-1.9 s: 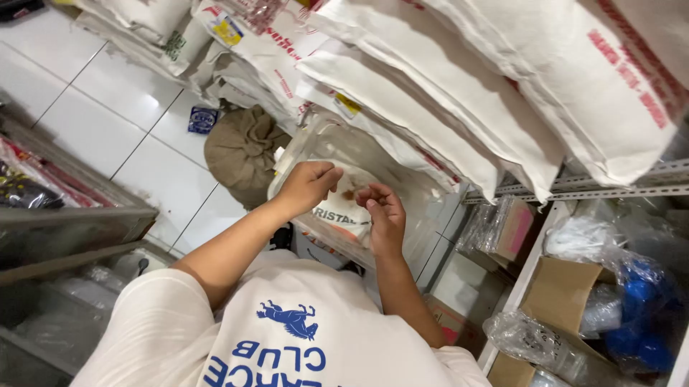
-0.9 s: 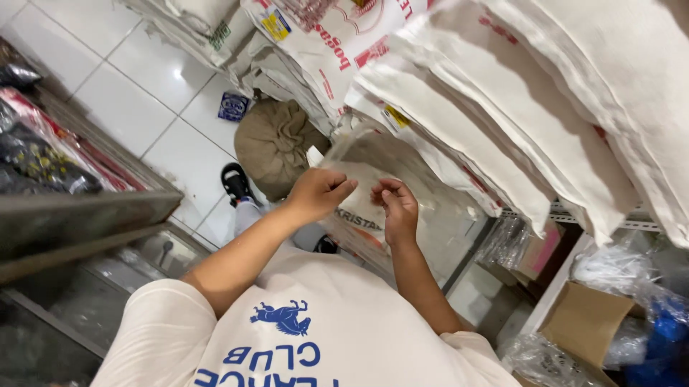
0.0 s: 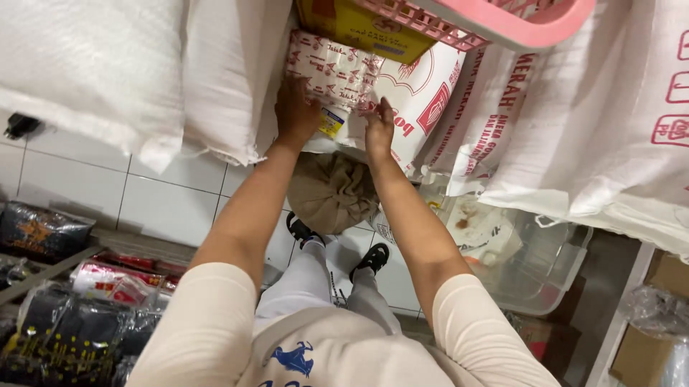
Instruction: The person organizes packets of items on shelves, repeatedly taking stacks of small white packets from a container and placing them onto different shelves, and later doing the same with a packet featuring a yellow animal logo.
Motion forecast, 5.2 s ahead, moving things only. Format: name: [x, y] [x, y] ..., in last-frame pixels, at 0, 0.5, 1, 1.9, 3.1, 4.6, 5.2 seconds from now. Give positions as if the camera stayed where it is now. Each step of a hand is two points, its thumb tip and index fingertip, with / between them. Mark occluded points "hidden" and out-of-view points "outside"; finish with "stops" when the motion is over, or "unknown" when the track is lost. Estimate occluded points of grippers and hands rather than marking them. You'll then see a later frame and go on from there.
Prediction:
white packet with red print: [334, 73] [351, 82] [343, 141] [523, 265] [628, 324] outside outside
left hand: [317, 96]/[304, 77] [317, 113]/[311, 82] [302, 140]/[336, 129] [540, 239]/[587, 251] [644, 301]/[643, 258] outside outside
right hand: [369, 107]/[385, 93] [366, 97]/[370, 92] [377, 169]/[372, 152] [538, 260]/[582, 227] [682, 352]/[660, 307] outside outside

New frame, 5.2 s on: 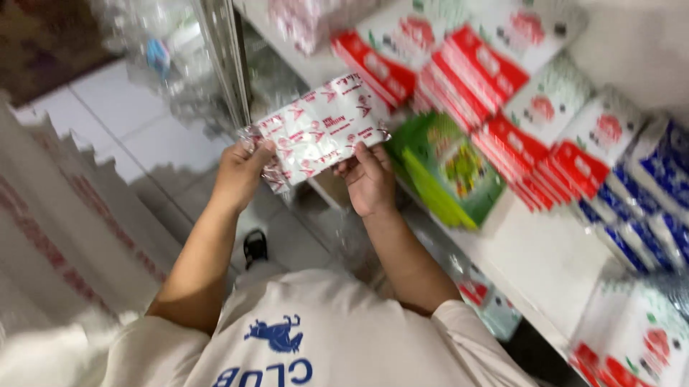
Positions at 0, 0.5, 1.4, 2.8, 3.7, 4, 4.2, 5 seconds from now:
white packet with red print: [320, 129] outside [354, 28] [354, 28] hidden hidden hidden hidden
left hand: [268, 145]/[275, 153] outside/[304, 22] [289, 45]/[288, 84] outside outside outside outside outside
right hand: [361, 145]/[354, 140] [395, 8]/[416, 1] [371, 88]/[391, 58] [221, 368]/[210, 366] outside outside outside outside

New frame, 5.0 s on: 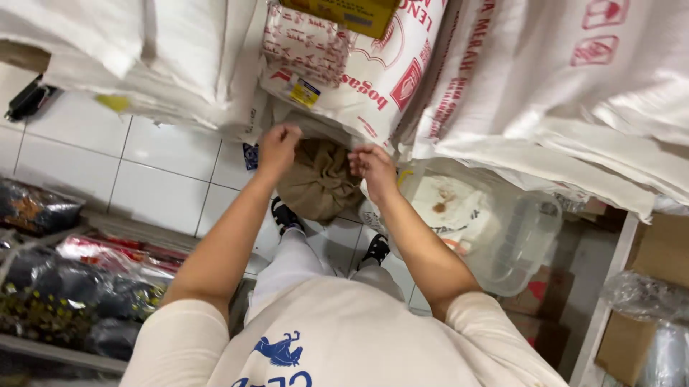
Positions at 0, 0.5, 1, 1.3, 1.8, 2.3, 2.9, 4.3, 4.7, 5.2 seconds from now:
white packet with red print: [306, 43] [306, 65] [311, 89] [287, 149] [338, 189] [477, 235] [617, 297] [541, 285] [612, 292] [650, 312]
left hand: [298, 127]/[297, 136] [298, 83]/[272, 58] [286, 103]/[271, 84] [249, 138]/[277, 144] [316, 147]/[372, 159] [489, 207]/[527, 211] outside/[668, 347] [579, 379]/[633, 355] [659, 343]/[651, 335] outside
right hand: [363, 154]/[357, 149] [334, 106]/[353, 92] [330, 103]/[338, 99] [309, 151]/[313, 145] [360, 192]/[378, 162] [487, 237]/[527, 211] [652, 335]/[623, 287] [620, 329]/[610, 295] outside outside

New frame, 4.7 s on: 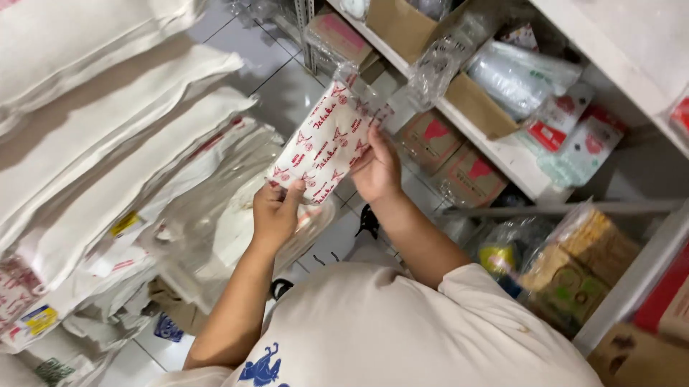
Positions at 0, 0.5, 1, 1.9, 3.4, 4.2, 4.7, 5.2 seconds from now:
white packet with red print: [326, 138] [373, 105] [356, 26] outside outside outside hidden hidden
left hand: [301, 183]/[304, 177] [354, 99]/[365, 105] outside/[351, 4] outside [302, 12]/[312, 41] [216, 176]/[236, 198] [138, 294]/[169, 302] [156, 304]/[186, 312]
right hand: [377, 130]/[359, 118] [462, 52]/[440, 51] outside outside outside [245, 153]/[232, 156] [197, 248]/[184, 253] [210, 240]/[199, 245]

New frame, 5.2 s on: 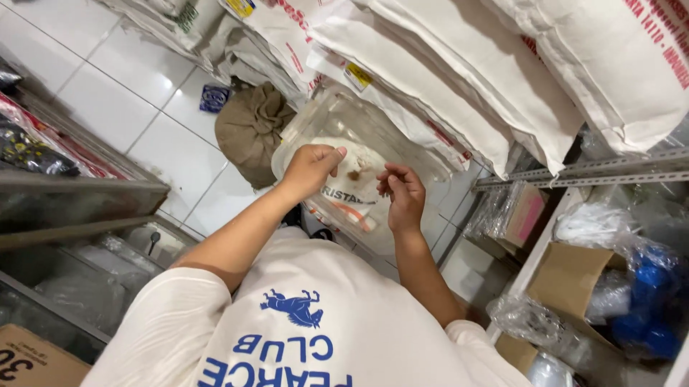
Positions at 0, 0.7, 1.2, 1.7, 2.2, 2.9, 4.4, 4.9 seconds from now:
white packet with red print: outside outside outside [271, 29] [255, 51] [260, 46] [459, 226] [476, 206]
left hand: [343, 151]/[333, 175] [330, 119]/[316, 143] [216, 27]/[220, 34] [238, 10]/[239, 21] [210, 25]/[218, 30] outside [491, 283]/[551, 246] [496, 320]/[557, 281]
right hand: [394, 178]/[387, 168] [383, 157]/[379, 149] [259, 70]/[261, 66] [260, 56]/[272, 51] [258, 54]/[266, 53] [260, 66]/[287, 43] [518, 254]/[513, 203] [512, 263]/[529, 226]

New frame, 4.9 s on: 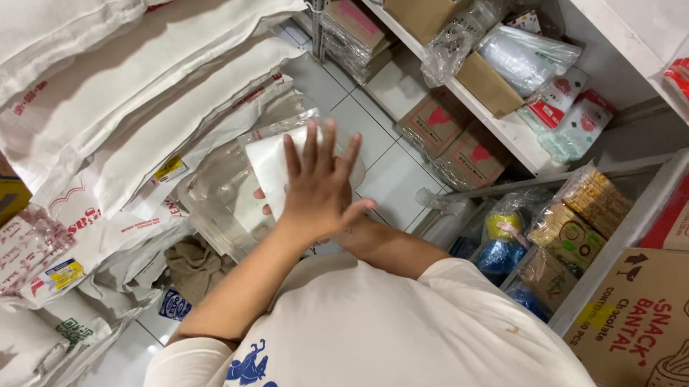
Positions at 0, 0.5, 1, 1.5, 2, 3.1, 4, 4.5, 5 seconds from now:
white packet with red print: [284, 167] [402, 116] [467, 49] outside outside outside outside outside hidden
left hand: [376, 200]/[350, 133] [396, 177]/[368, 117] [432, 95]/[429, 93] [403, 39]/[407, 52] outside outside [402, 1]/[407, 28] [330, 77]/[345, 101] [184, 228]/[217, 245]
right hand: [323, 176]/[300, 139] [436, 104]/[369, 92] [505, 53]/[495, 54] outside/[506, 1] outside outside [436, 9]/outside [385, 84]/[372, 80] [254, 179]/[241, 179]

